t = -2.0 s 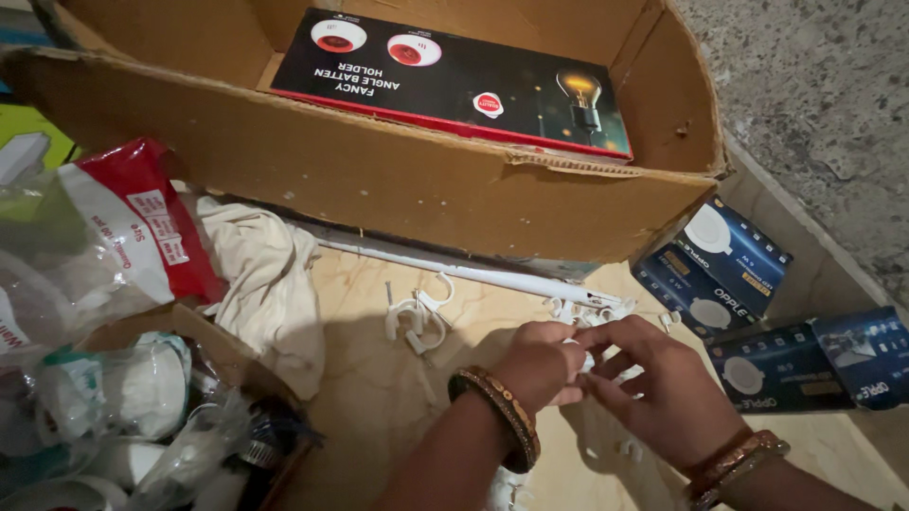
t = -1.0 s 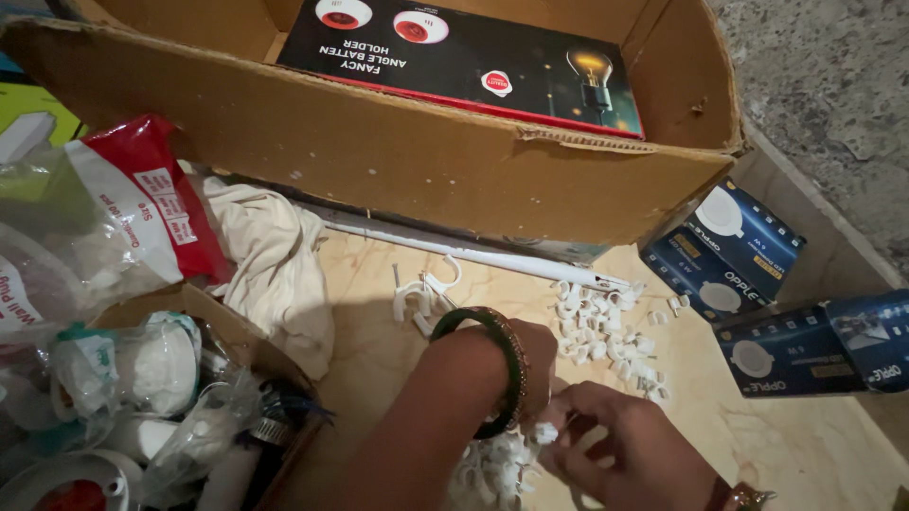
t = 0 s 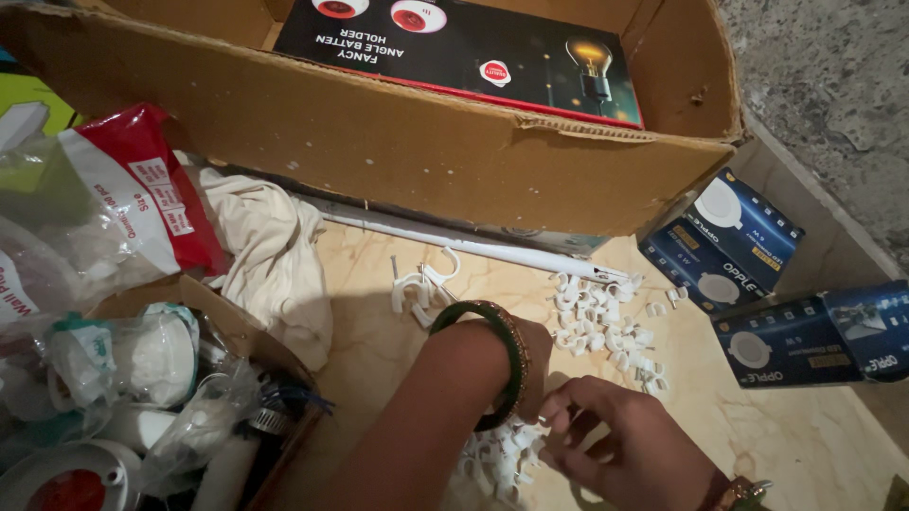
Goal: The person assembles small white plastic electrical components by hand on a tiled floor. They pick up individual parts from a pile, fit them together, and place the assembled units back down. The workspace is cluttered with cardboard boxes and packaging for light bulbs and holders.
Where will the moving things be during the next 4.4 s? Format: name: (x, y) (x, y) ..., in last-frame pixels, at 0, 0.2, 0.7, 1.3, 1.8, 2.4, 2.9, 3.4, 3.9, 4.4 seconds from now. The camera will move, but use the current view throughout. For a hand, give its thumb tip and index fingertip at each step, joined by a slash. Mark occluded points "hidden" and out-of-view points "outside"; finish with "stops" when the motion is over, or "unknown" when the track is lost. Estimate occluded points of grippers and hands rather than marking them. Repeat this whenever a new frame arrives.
small white cable clip: hidden hidden hidden (637, 398) (633, 356) (627, 346) (638, 346) (641, 353) (642, 365) (662, 426)
left hand: (515, 417)/(506, 391) (520, 413)/(513, 382) (566, 368)/(568, 352) (652, 427)/(599, 352) (642, 398)/(622, 341) (646, 350)/(629, 336) (637, 360)/(636, 344) (641, 363)/(639, 352) (642, 376)/(642, 367) (650, 436)/(645, 421)
right hand: (550, 455)/(551, 420) (560, 438)/(558, 413) (674, 374)/(685, 342) (644, 419)/(650, 347) (635, 376)/(640, 349) (650, 354)/(644, 341) (651, 365)/(655, 349) (658, 367)/(658, 353) (668, 366)/(652, 355) (688, 449)/(679, 420)

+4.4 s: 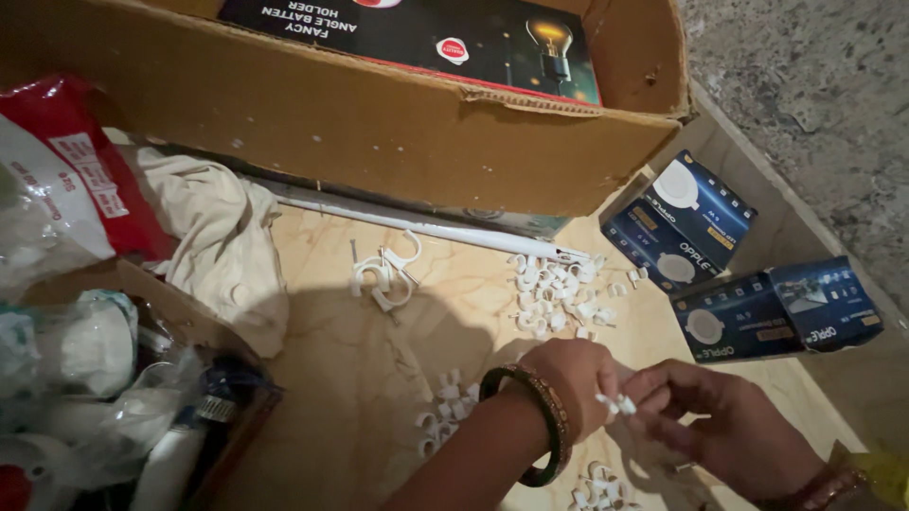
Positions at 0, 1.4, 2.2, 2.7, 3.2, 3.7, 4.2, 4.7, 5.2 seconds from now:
left hand: (607, 415)/(603, 400) (595, 445)/(580, 431) (510, 349)/(512, 336) (525, 364)/(524, 341) (554, 372)/(550, 344) (563, 372)/(560, 352) (567, 371)/(563, 349) (558, 372)/(553, 362) (539, 378)/(536, 367)
right hand: (644, 426)/(636, 398) (626, 439)/(620, 423) (569, 394)/(573, 345) (558, 385)/(564, 353) (564, 380)/(578, 358) (569, 376)/(580, 356) (574, 377)/(581, 359) (569, 383)/(578, 361) (558, 395)/(560, 363)

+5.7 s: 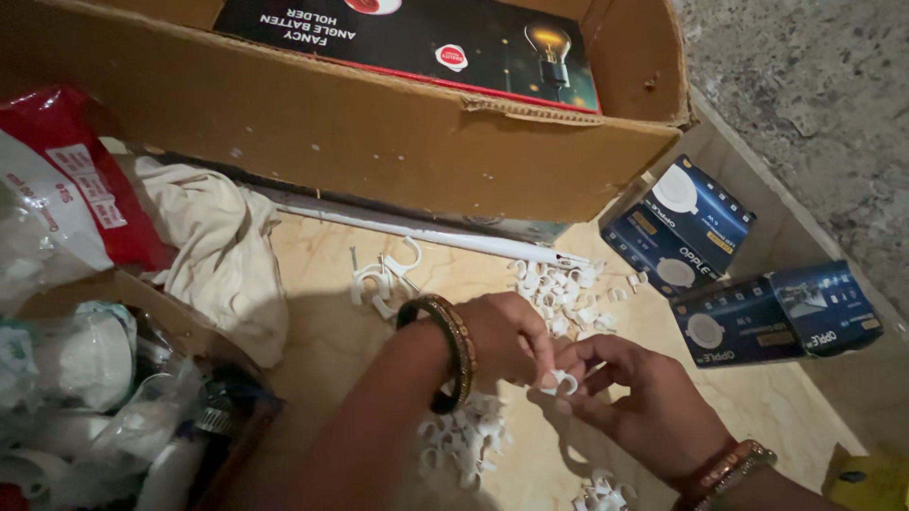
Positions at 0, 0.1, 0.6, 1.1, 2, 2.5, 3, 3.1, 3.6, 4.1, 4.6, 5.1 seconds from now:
small white cable clip: (564, 382) (563, 377) (524, 393) (512, 405) (613, 457) hidden hidden hidden hidden hidden hidden hidden
left hand: (539, 386)/(543, 377) (529, 387)/(533, 382) (478, 413)/(478, 396) (466, 407)/(467, 389) (611, 454)/(606, 436) (643, 452)/(633, 437) (543, 333)/(531, 279) (533, 334)/(523, 271) (529, 353)/(525, 286) (547, 324)/(532, 274) (537, 323)/(531, 270) (585, 319)/(580, 309)
right hand: (565, 403)/(565, 362) (563, 401)/(566, 361) (528, 415)/(525, 381) (511, 429)/(515, 396) (608, 479)/(605, 444) (652, 490)/(640, 449) (609, 367)/(617, 290) (598, 379)/(611, 289) (564, 368)/(598, 295) (569, 331)/(600, 299) (590, 330)/(602, 315) (594, 335)/(593, 314)

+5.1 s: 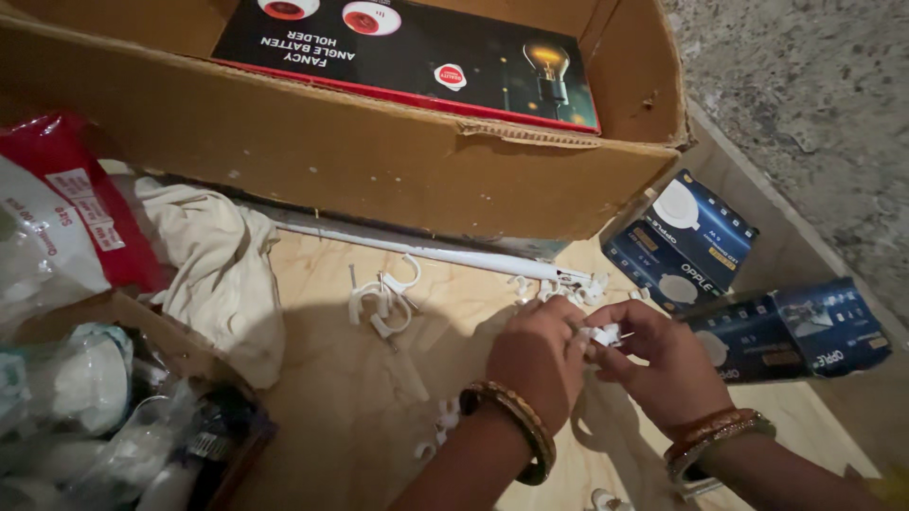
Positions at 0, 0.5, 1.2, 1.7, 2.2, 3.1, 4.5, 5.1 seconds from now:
small white cable clip: hidden (583, 327) (570, 323) (564, 328) (562, 331) (550, 317) (515, 366) hidden
left hand: (584, 339)/(579, 328) (589, 334)/(577, 321) (579, 336)/(564, 319) (572, 337)/(556, 326) (569, 343)/(556, 329) (554, 329)/(542, 311) (508, 365)/(504, 371) (456, 415)/(447, 395)
right hand: (594, 354)/(592, 332) (596, 360)/(599, 329) (597, 359)/(600, 334) (583, 392)/(565, 351) (585, 386)/(582, 364) (588, 345)/(582, 325) (546, 313)/(552, 329) (519, 380)/(521, 388)

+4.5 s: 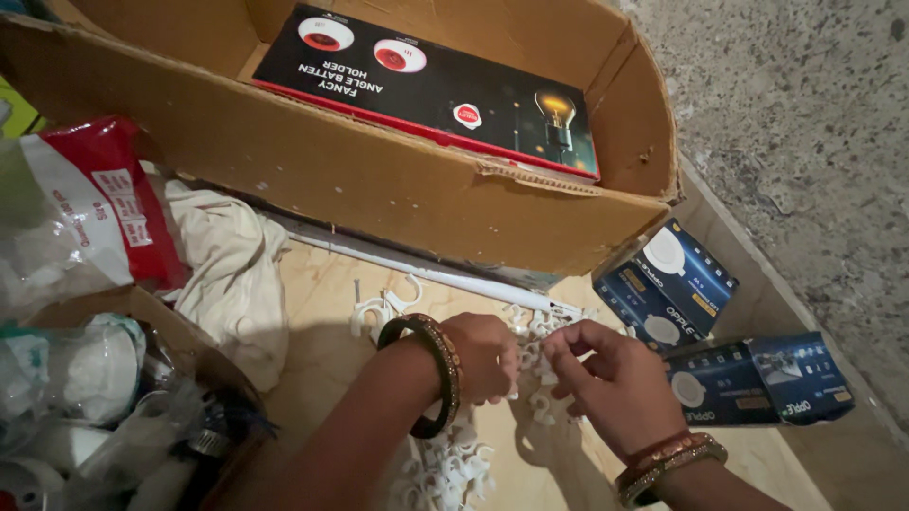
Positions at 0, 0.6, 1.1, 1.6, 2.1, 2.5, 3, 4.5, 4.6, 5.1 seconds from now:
left hand: (505, 390)/(500, 396) (451, 435)/(442, 414) (438, 458)/(426, 433) (467, 436)/(456, 410) (508, 395)/(502, 374) (493, 407)/(484, 397) (496, 393)/(490, 397) (511, 386)/(501, 376) (526, 374)/(518, 357) (546, 399)/(537, 330)
right hand: (545, 343)/(549, 358) (514, 406)/(515, 413) (513, 444)/(502, 436) (504, 435)/(503, 428) (528, 368)/(529, 370) (519, 373)/(522, 381) (520, 370)/(519, 378) (551, 409)/(547, 383) (560, 393)/(560, 361) (552, 392)/(552, 323)

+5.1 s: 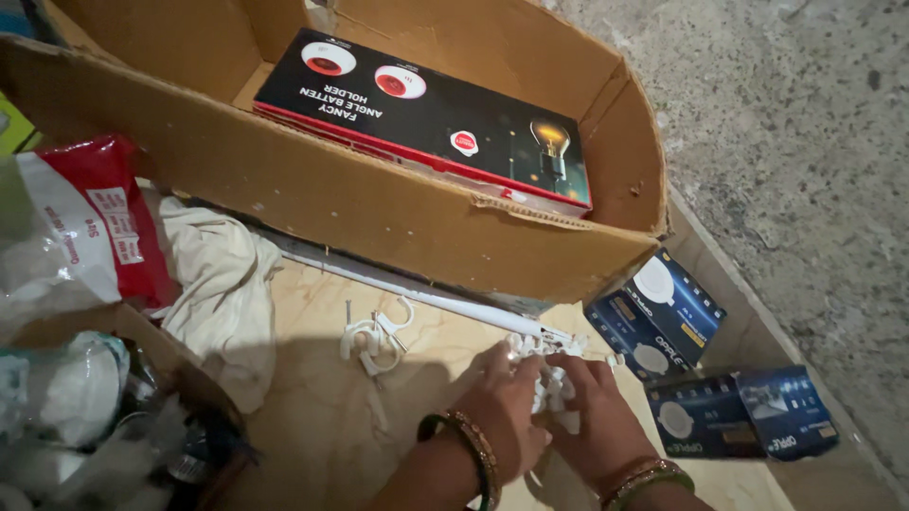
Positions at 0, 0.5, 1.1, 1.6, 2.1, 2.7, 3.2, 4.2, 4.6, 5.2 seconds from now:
small white cable clip: hidden hidden (524, 376) (557, 402) (604, 441) hidden hidden hidden hidden hidden
small white cable clip: hidden hidden hidden hidden hidden hidden hidden (566, 443) (566, 403) (578, 398)
left hand: (541, 438)/(533, 366) (540, 424)/(538, 355) (541, 398)/(552, 354) (543, 396)/(548, 378) (563, 435)/(568, 420) outside outside (523, 441)/(521, 424) (546, 405)/(541, 390) (556, 392)/(553, 385)
right hand: (547, 429)/(548, 358) (539, 415)/(543, 368) (543, 382)/(545, 370) (569, 389)/(567, 374) (614, 427)/(606, 418) outside/(626, 508) outside (552, 466)/(558, 418) (551, 413)/(566, 395) (570, 414)/(574, 394)

